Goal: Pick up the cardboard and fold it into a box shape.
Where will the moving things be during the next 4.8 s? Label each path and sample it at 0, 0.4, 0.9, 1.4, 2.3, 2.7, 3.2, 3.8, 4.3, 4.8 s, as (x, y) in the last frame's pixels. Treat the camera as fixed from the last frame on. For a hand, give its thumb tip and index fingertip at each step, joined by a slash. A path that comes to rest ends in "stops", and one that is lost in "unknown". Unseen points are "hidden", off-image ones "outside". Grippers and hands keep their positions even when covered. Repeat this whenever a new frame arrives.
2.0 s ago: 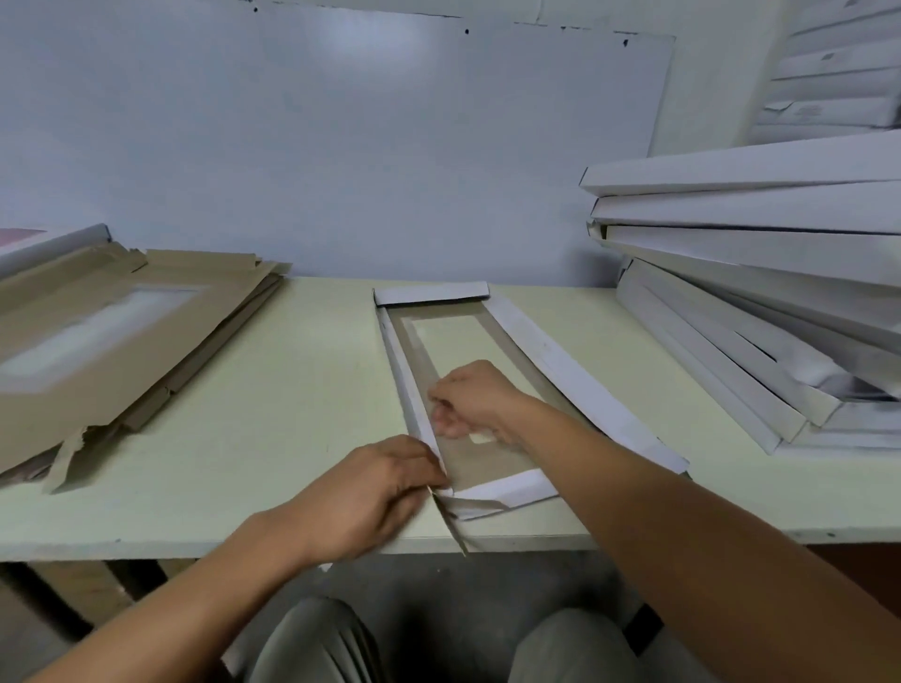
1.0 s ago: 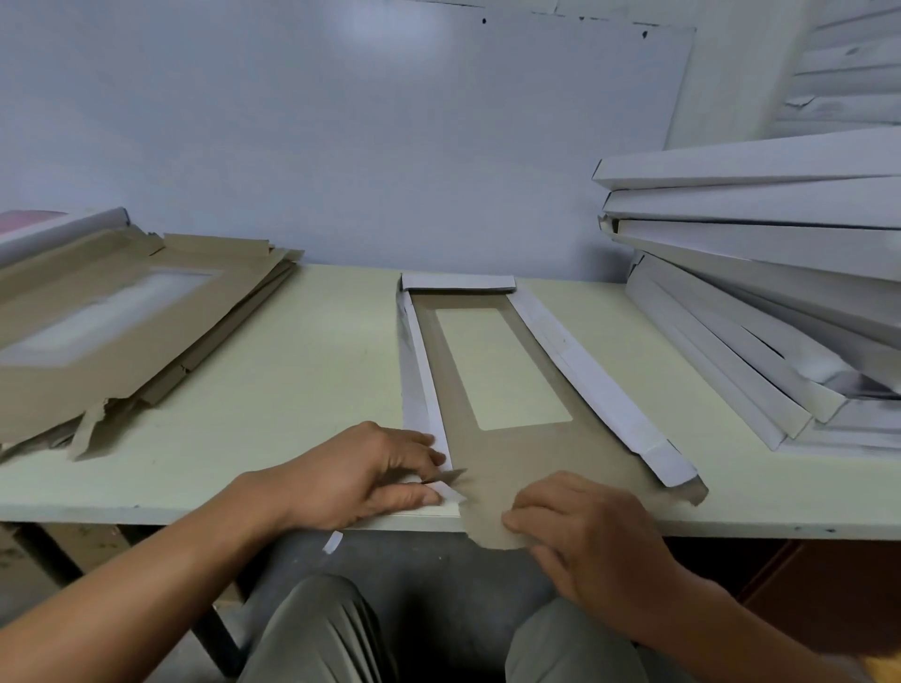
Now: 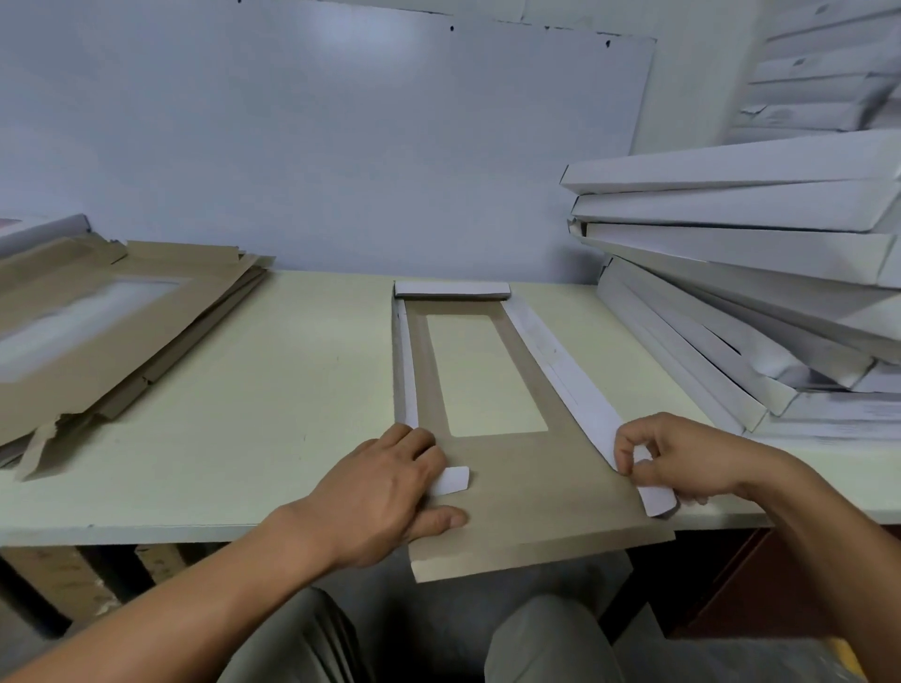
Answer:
left hand: (464, 513)/(426, 481) (464, 528)/(426, 482) (423, 616)/(436, 484) (460, 481)/(431, 497) (448, 443)/(448, 446) (449, 443)/(436, 452) (449, 482)/(430, 505) (450, 476)/(429, 497) (458, 475)/(433, 502) (493, 514)/(474, 539)
right hand: (638, 473)/(625, 475) (664, 482)/(621, 471) (601, 455)/(625, 480) (605, 460)/(597, 485) (583, 444)/(581, 447) (554, 484)/(553, 488) (555, 483)/(555, 493) (556, 475)/(568, 496) (549, 492)/(550, 531) (540, 437)/(547, 451)

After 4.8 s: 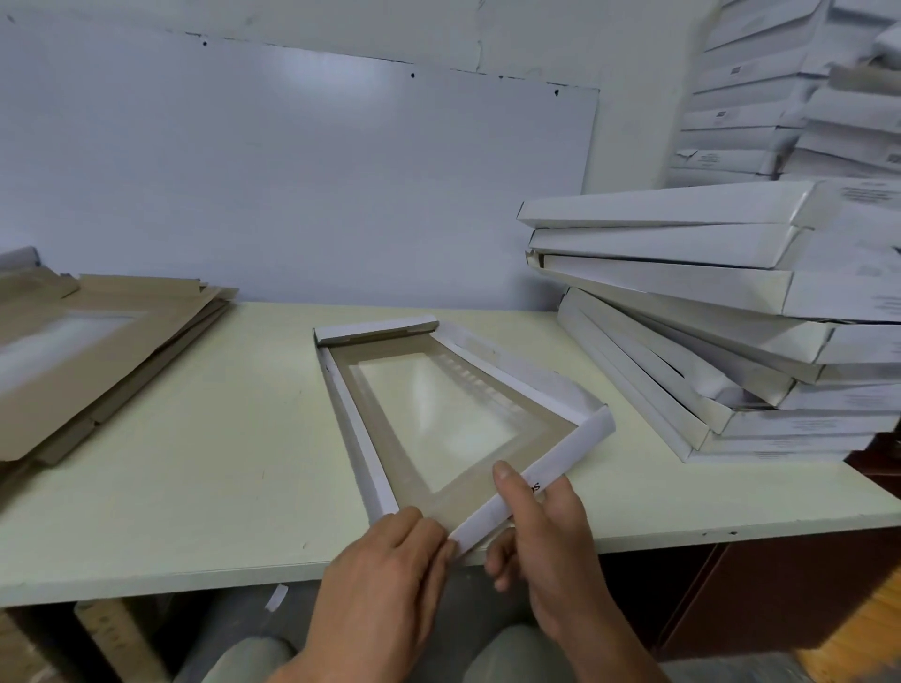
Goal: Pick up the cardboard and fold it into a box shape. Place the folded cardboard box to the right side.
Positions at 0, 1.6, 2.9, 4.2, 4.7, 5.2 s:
white cardboard box with window: (439, 418) (735, 139) (703, 197) stops
brown cardboard box blank with window: (42, 352) (42, 352) (42, 352) hidden hidden (114, 354)
left hand: (451, 545)/(434, 572) (394, 503)/(368, 523) (222, 421)/(169, 386) unknown
right hand: (497, 465)/(505, 478) (873, 101)/(852, 114) (759, 225)/(742, 213) (489, 466)/(487, 436) stops

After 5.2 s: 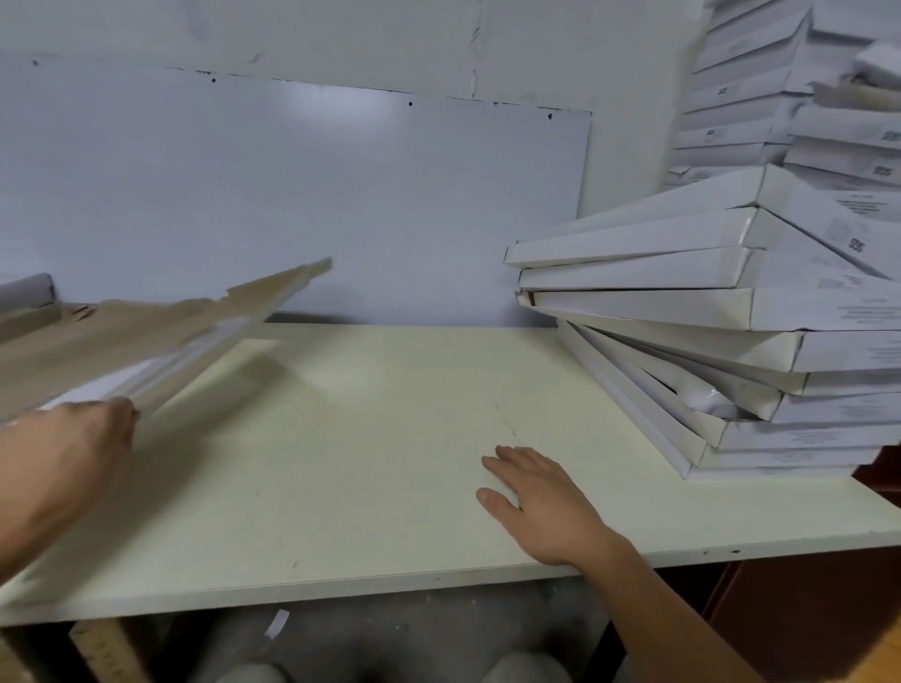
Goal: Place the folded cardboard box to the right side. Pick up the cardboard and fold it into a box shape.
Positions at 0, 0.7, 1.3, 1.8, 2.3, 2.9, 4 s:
brown cardboard box blank with window: (110, 373) (374, 443) (358, 455) (357, 457) (367, 448) (383, 434) (367, 404)
left hand: (111, 414)/(95, 434) (210, 511)/(236, 496) (239, 503)/(263, 480) (315, 546)/(335, 481) (224, 508)/(236, 502) (156, 527)/(200, 511) (370, 465)/(371, 430)
right hand: (484, 487)/(484, 451) (483, 473)/(485, 485) (479, 485)/(435, 454) (461, 490)/(470, 448) (493, 497)/(484, 452) (497, 494)/(481, 471) (391, 474)/(389, 435)

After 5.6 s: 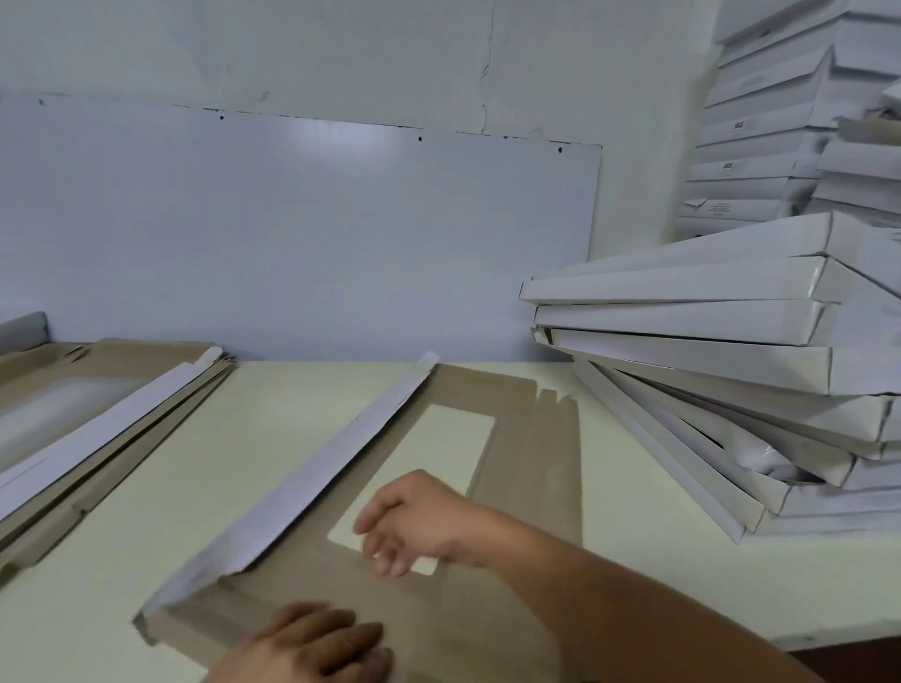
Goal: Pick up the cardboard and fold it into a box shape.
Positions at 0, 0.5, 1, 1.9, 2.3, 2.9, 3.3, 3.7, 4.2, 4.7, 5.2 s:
brown cardboard box blank with window: (420, 486) (399, 475) (404, 485) (403, 486) (404, 490) (405, 486) (408, 486) (420, 472) (400, 454) stops
right hand: (395, 530)/(367, 535) (520, 523)/(490, 513) (428, 547)/(418, 544) (528, 581)/(508, 514) (514, 514)/(520, 534) (471, 519)/(461, 478) (583, 559)/(581, 528) (512, 589)/(544, 588) outside/(394, 588) (457, 561)/(447, 554) (385, 636)/(398, 536)

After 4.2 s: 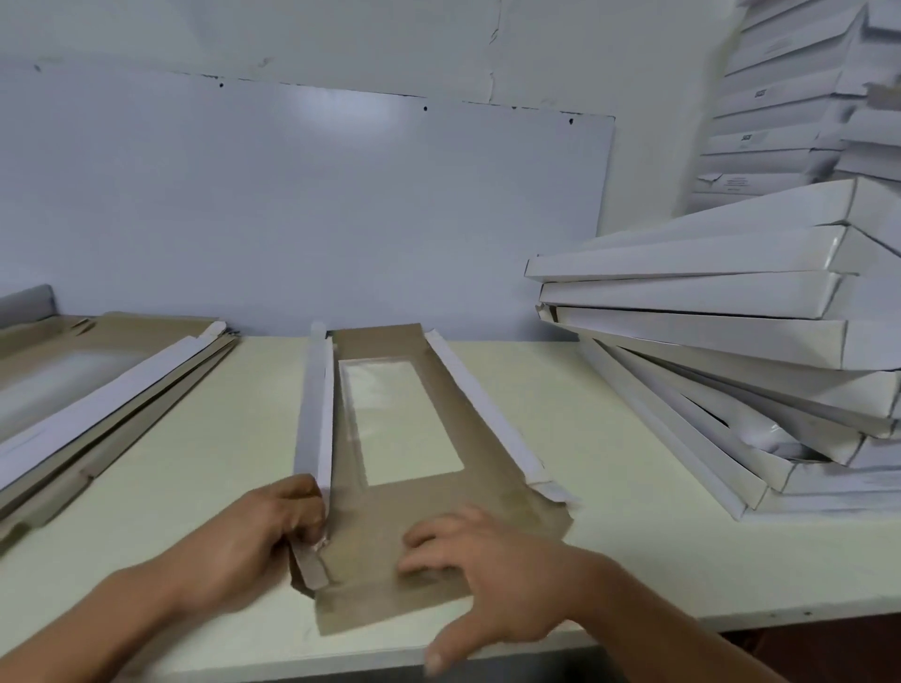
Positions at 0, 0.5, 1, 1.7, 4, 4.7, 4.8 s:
brown cardboard box blank with window: (400, 425) (399, 423) (402, 423) (400, 425) (432, 458) (437, 432) (435, 431)
left hand: (283, 540)/(299, 547) (331, 542)/(321, 543) (382, 568)/(371, 547) (298, 550)/(319, 550) (433, 660)/outside (359, 629)/(378, 482) (407, 614)/(402, 510)
right hand: (424, 650)/(392, 554) (455, 530)/(446, 524) (382, 598)/(398, 506) (459, 519)/(452, 529) (357, 469)/(359, 491) (493, 528)/(499, 546) (485, 529)/(466, 514)

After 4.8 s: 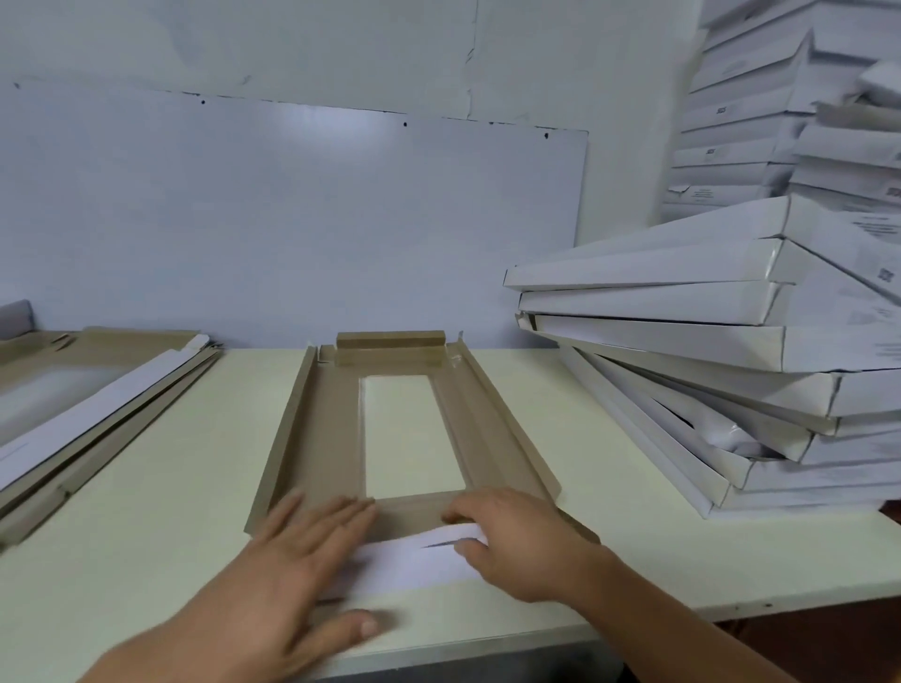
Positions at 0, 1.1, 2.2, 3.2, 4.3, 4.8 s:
brown cardboard box blank with window: (410, 438) (405, 440) (409, 440) (392, 445) (403, 448) (407, 448)
left hand: (378, 616)/(377, 516) (349, 535)/(352, 530) (438, 623)/(394, 512) (263, 520)/(302, 501) (276, 541)/(293, 558) (270, 548)/(297, 572)
right hand: (460, 533)/(442, 518) (441, 518)/(434, 529) (396, 570)/(419, 497) (373, 538)/(402, 545) (567, 444)/(558, 454) (520, 496)/(505, 463)

